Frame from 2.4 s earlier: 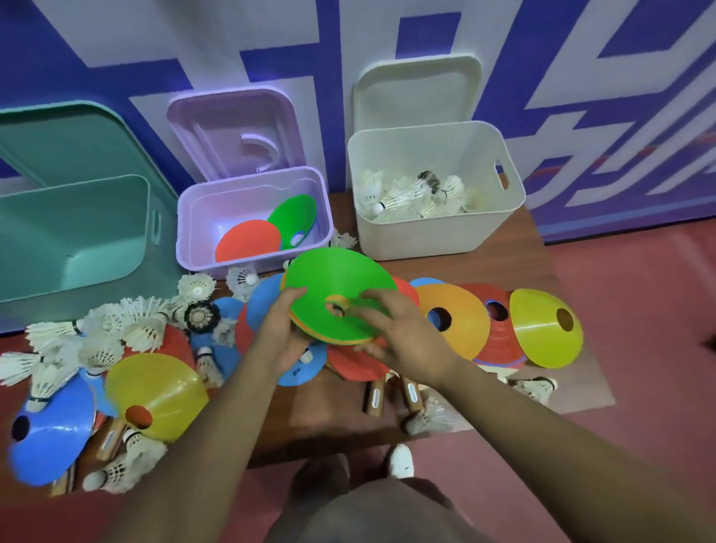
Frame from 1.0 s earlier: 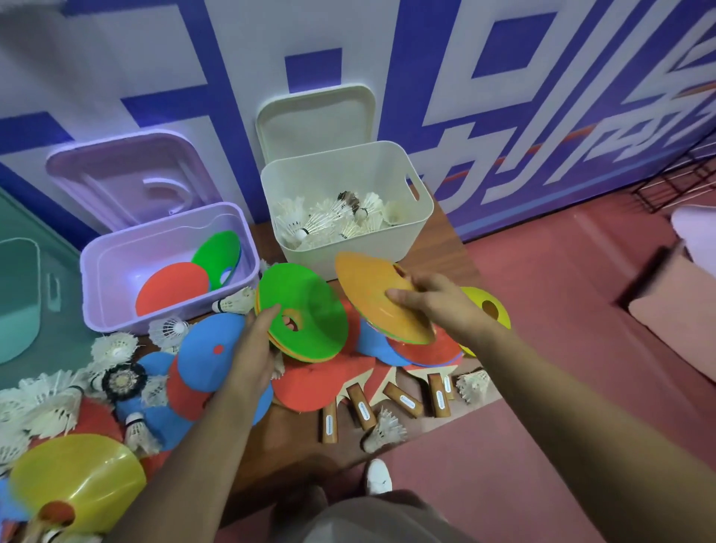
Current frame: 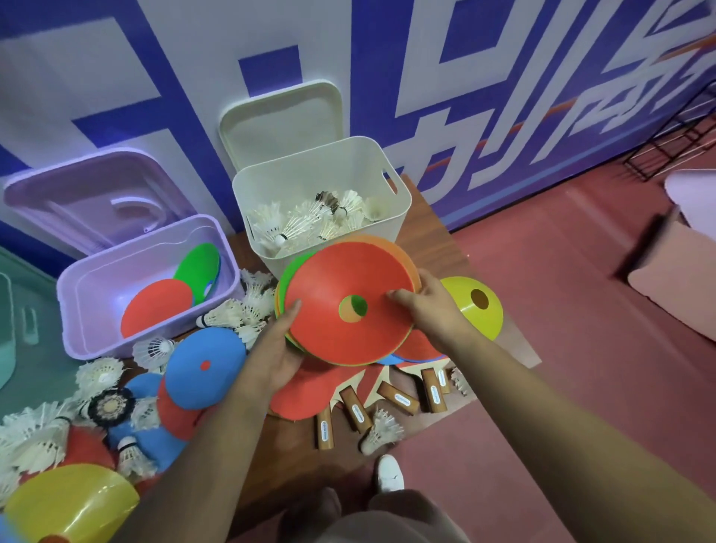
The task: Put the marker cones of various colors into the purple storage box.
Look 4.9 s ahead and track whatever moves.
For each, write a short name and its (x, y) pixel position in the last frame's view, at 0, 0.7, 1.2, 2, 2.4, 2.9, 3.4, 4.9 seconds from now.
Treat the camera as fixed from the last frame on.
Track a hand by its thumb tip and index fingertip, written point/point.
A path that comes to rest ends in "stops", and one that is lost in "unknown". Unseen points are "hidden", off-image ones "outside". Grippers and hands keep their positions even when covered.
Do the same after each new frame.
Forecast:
green-topped stack of marker cones: (286, 282) (375, 342) (381, 333) (314, 309) (314, 329) (310, 336) (212, 344) hidden
orange and red nested marker cones: (351, 302) (418, 298) (418, 290) (334, 289) (330, 296) (317, 273) hidden hidden
yellow marker cone: (472, 309) (472, 309) (462, 311) (364, 288) (376, 298) (350, 309) (272, 302) (179, 276)
left hand: (304, 302)/(314, 294) (377, 298)/(392, 291) (381, 312)/(380, 295) (323, 312)/(319, 300) (321, 314)/(311, 285) (312, 321)/(308, 291) (219, 324)/(203, 296) (144, 305)/(148, 298)
right hand: (389, 293)/(393, 282) (457, 288)/(459, 280) (470, 321)/(477, 303) (397, 277)/(382, 296) (404, 288)/(406, 291) (386, 309)/(394, 297) (309, 289)/(309, 258) (238, 303)/(240, 285)

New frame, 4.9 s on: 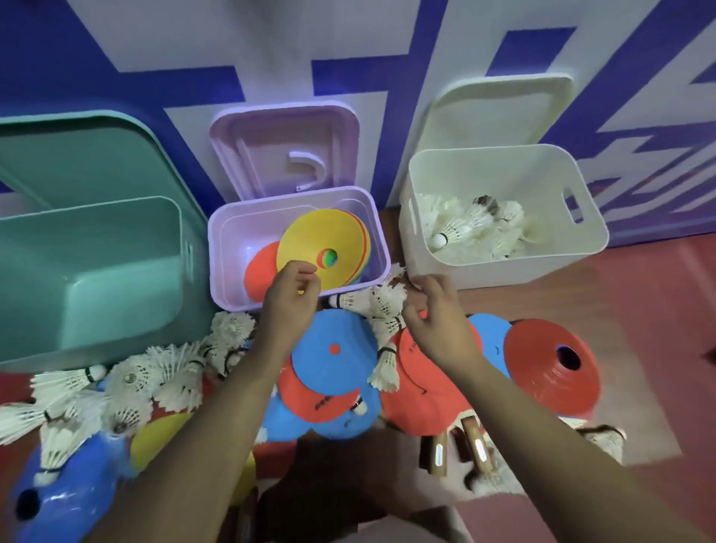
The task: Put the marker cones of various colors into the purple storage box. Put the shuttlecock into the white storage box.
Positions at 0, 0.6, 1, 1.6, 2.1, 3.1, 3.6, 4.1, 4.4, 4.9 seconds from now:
red flat marker disc: (416, 356) (434, 346) (433, 347) (435, 323) (409, 319) (352, 343) (311, 302) (293, 242) (282, 245) (280, 262)
blue and red pair of flat marker discs: (335, 352) (335, 352) (335, 352) (335, 352) (333, 352) (301, 369) (249, 306) hidden hidden hidden
left hand: (313, 279)/(316, 271) (433, 366)/(414, 342) (435, 361)/(410, 336) (436, 323)/(422, 300) (326, 363)/(300, 372) (303, 365)/(290, 336) (264, 305)/(251, 289) (249, 256)/(235, 236) (236, 258)/(240, 243) (234, 324)/(237, 306)
right hand: (409, 305)/(410, 284) (468, 355)/(478, 344) (470, 349)/(469, 349) (482, 323)/(470, 305) (445, 317)/(438, 299) (385, 337)/(374, 326) (336, 303)/(343, 270) (302, 241)/(308, 223) (304, 246)/(303, 220) (302, 305)/(298, 290)

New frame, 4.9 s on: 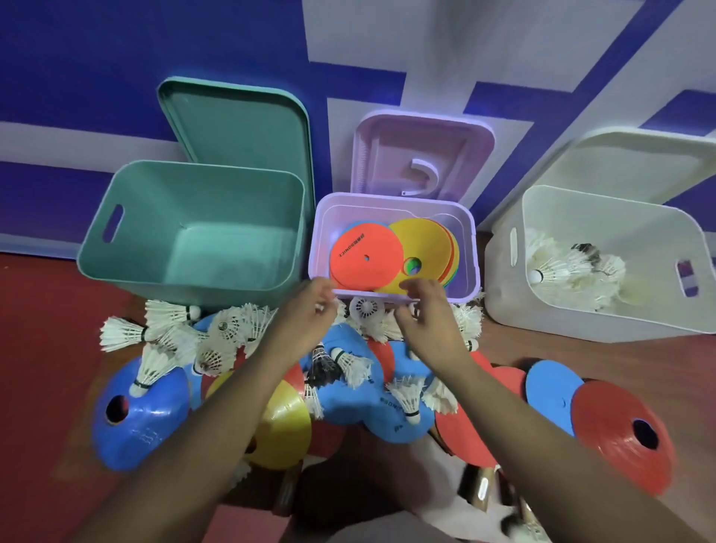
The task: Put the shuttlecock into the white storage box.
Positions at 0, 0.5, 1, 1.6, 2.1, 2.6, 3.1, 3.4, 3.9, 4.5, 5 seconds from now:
black shuttlecock: (323, 366) (334, 366) (368, 346) (390, 359) (400, 352) (364, 345) (385, 348) (388, 341) (383, 343) (427, 338) (571, 288)
white shuttlecock: (352, 367) (353, 364) (412, 337) (416, 360) (426, 352) (386, 330) (410, 345) hidden hidden hidden hidden
white shuttlecock: (407, 396) (407, 396) (407, 396) (407, 396) (407, 396) (405, 394) (437, 341) (418, 334) (415, 337) (468, 338) (640, 296)
white shuttlecock: (441, 395) (441, 395) (441, 395) (441, 395) (441, 395) (441, 395) (441, 395) (441, 395) (440, 379) (552, 338) (688, 296)
left hand: (334, 304)/(338, 288) (327, 368)/(334, 344) (359, 339)/(352, 340) (391, 371)/(395, 338) (415, 369)/(423, 330) (377, 365)/(371, 328) (400, 371)/(404, 334) (403, 367)/(403, 328) (400, 366)/(394, 334) (448, 370)/(449, 335) (612, 318)/(614, 283)
right hand: (401, 304)/(399, 289) (354, 372)/(366, 348) (410, 354)/(425, 344) (421, 367)/(435, 341) (437, 358)/(437, 328) (418, 401)/(412, 380) (442, 354)/(447, 351) (478, 347)/(475, 339) (427, 386)/(445, 388) (546, 348)/(575, 330) (688, 298)/(697, 298)

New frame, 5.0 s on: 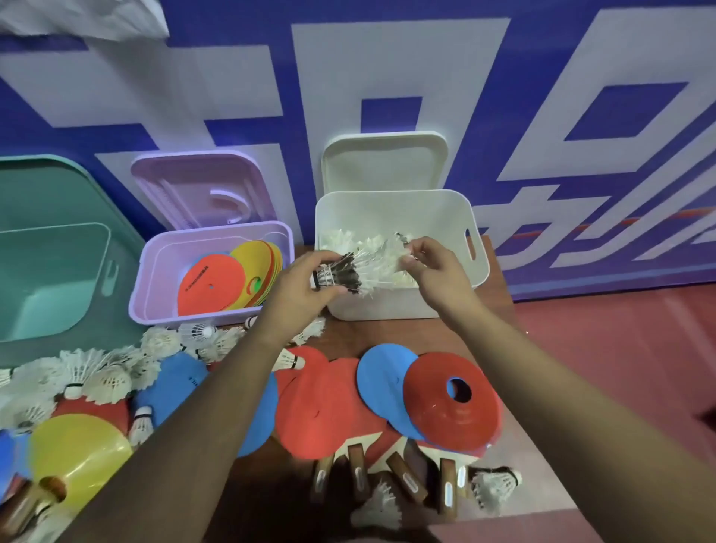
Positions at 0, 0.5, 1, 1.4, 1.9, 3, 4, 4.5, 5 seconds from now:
black shuttlecock: (339, 273) (366, 244) (360, 238) stops
white shuttlecock: (392, 257) (422, 241) hidden hidden hidden hidden hidden hidden hidden
white shuttlecock: hidden hidden hidden (251, 346) (252, 352) (216, 362) (201, 360) (196, 352) (191, 359)
white shuttlecock: hidden hidden hidden (268, 355) (265, 355) (218, 414) hidden hidden hidden
white shuttlecock: hidden hidden hidden (267, 332) (267, 332) (267, 332) (269, 331) (237, 349) (231, 357)
white shuttlecock: hidden hidden hidden hidden hidden hidden (223, 351) (223, 351) (220, 328)
left hand: (344, 289)/(341, 260) (369, 250)/(364, 222) (260, 328)/(266, 313) (244, 358)/(242, 336) (245, 351)/(248, 337) (209, 369)/(206, 368) (197, 366)/(199, 351) (198, 371)/(194, 336) (189, 375)/(186, 348)
right hand: (399, 260)/(401, 258) (428, 244)/(438, 238) (377, 310)/(380, 284) (276, 360)/(287, 342) (281, 362)/(285, 356) (218, 380)/(231, 361) (258, 328)/(258, 333) (239, 329)/(242, 335) (245, 331)/(248, 336)

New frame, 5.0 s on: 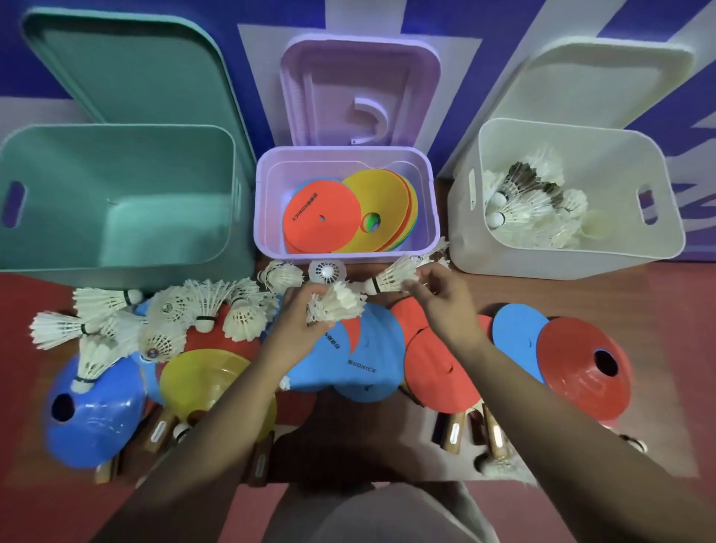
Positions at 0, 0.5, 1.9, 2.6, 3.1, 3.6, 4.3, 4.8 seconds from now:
white shuttlecock: (333, 303) (358, 295) (569, 208) hidden hidden hidden hidden hidden
white shuttlecock: (393, 278) (376, 285) (627, 221) hidden hidden hidden hidden hidden
white shuttlecock: hidden hidden (513, 300) (513, 300) (490, 295) (465, 287) (466, 294) (509, 288)
white shuttlecock: hidden hidden hidden hidden (433, 248) (433, 248) (434, 245) (459, 277)
left hand: (332, 321)/(328, 292) (361, 316)/(358, 279) (579, 225)/(563, 190) (524, 230)/(525, 219) (439, 297)/(430, 284) (428, 264)/(414, 270) (441, 282)/(439, 255) (450, 299)/(446, 293)
right hand: (407, 282)/(412, 288) (423, 280)/(442, 273) (635, 215)/(646, 209) (620, 254)/(615, 235) (496, 306)/(501, 294) (466, 297)/(476, 286) (468, 301)/(470, 286) (509, 300)/(511, 282)

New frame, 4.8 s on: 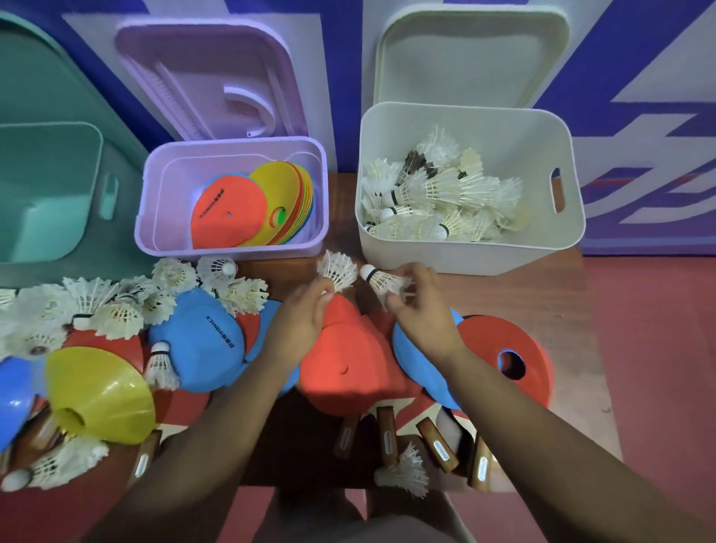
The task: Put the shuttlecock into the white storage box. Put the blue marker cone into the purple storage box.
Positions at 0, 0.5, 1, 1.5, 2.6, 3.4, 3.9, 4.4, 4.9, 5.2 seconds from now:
white shuttlecock: (385, 283) (420, 274) (525, 207) hidden hidden hidden hidden hidden hidden hidden
white shuttlecock: (336, 272) (348, 286) (481, 203) hidden hidden hidden hidden hidden hidden hidden
blue flat marker disc: (199, 341) (199, 341) (199, 341) (199, 341) (192, 342) (255, 365) (256, 362) (271, 351) (390, 338) (408, 345)
blue flat marker disc: (283, 359) (283, 359) (283, 359) (283, 359) (283, 359) (278, 319) (278, 315) (300, 292) (412, 281) (420, 288)
left hand: (329, 296)/(330, 290) (328, 310)/(335, 279) (464, 221)/(465, 202) (377, 247)/(379, 227) (187, 368)/(198, 345) (228, 357)/(225, 344) (231, 358)/(220, 344) (257, 337)/(267, 334) (312, 358)/(298, 333) (330, 369)/(310, 338)
right hand: (387, 295)/(393, 277) (434, 275)/(448, 240) (535, 204)/(536, 210) (489, 250)/(491, 224) (220, 350)/(224, 350) (279, 346)/(292, 321) (276, 336)/(282, 323) (305, 334)/(310, 322) (415, 338)/(422, 316) (432, 343)/(436, 318)

